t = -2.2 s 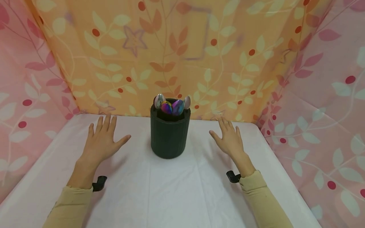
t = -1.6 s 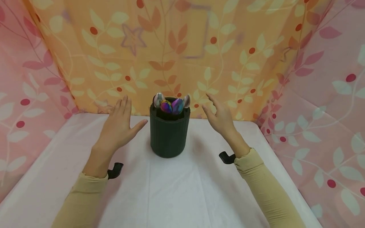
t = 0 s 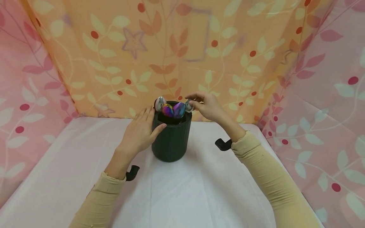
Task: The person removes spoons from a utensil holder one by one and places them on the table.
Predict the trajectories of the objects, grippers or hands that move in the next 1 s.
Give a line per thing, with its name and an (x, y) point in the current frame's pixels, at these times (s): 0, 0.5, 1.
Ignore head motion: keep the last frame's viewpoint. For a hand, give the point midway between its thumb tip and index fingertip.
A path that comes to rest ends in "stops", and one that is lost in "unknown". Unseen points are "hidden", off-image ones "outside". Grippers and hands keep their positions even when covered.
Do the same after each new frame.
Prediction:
pink-handled spoon: (189, 106) (190, 110) (204, 94)
right hand: (186, 100) (196, 94) (220, 74)

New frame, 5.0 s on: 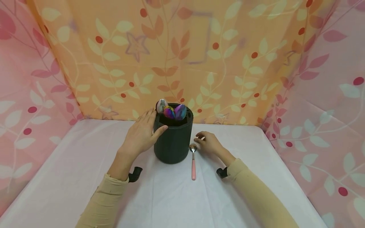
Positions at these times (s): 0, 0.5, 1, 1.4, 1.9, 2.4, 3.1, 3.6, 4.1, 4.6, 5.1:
ornate iridescent spoon: (180, 112) (180, 112) (180, 112) (180, 112) (180, 112) (180, 113) (189, 108) (194, 109) (205, 105) (218, 116) (214, 141)
right hand: (194, 139) (197, 125) (191, 114) (184, 111) (183, 110) (184, 110) (196, 101) (209, 97) (229, 90) (241, 100) (225, 122)

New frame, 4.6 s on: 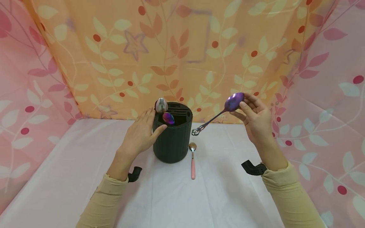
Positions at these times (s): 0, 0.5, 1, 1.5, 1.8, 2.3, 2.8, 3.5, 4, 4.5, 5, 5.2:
ornate iridescent spoon: (218, 115) (213, 140) (206, 155) (203, 157) (202, 159) stops
slim purple spoon: (168, 118) (168, 118) (168, 118) (168, 118) (168, 118) (168, 118) (168, 118) (168, 118) (166, 116) (168, 116) (177, 109) (182, 107)
right hand: (240, 99) (224, 122) (208, 133) (204, 137) (203, 139) (204, 141) (207, 133) (184, 120) (168, 118) (170, 116) (182, 108) (188, 104)

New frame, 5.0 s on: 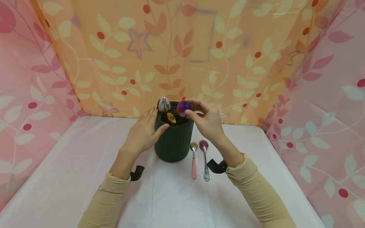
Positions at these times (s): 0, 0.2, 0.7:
slim purple spoon: (183, 109) (187, 107) (198, 106)
right hand: (185, 107) (191, 104) (209, 98)

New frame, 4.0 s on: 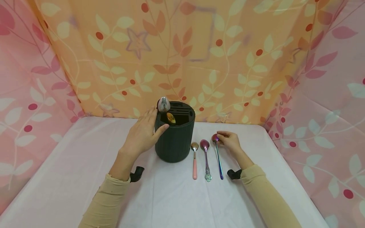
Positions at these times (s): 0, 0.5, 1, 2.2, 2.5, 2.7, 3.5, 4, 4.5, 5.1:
gold spoon: (171, 118) (171, 118) (171, 118) (171, 118) (171, 118) (171, 118) (170, 117) (173, 116) (183, 111) (197, 107)
right hand: (217, 135) (216, 138) (219, 140) (199, 120) (186, 120) (177, 120) (170, 118) (175, 116) (186, 109) (206, 103)

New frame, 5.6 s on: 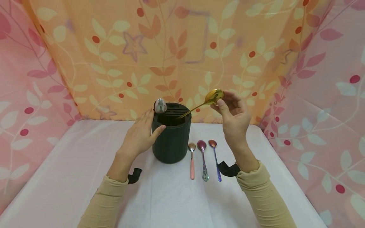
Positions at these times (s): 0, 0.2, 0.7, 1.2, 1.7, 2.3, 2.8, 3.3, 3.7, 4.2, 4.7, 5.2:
gold spoon: (202, 104) (207, 103) (228, 104) (235, 123) (235, 143) (231, 154) (228, 156) stops
right hand: (221, 97) (229, 96) (254, 97) (256, 109) (242, 120) (231, 131) (226, 135) (224, 138) (224, 139) (226, 140) (224, 128) (207, 112)

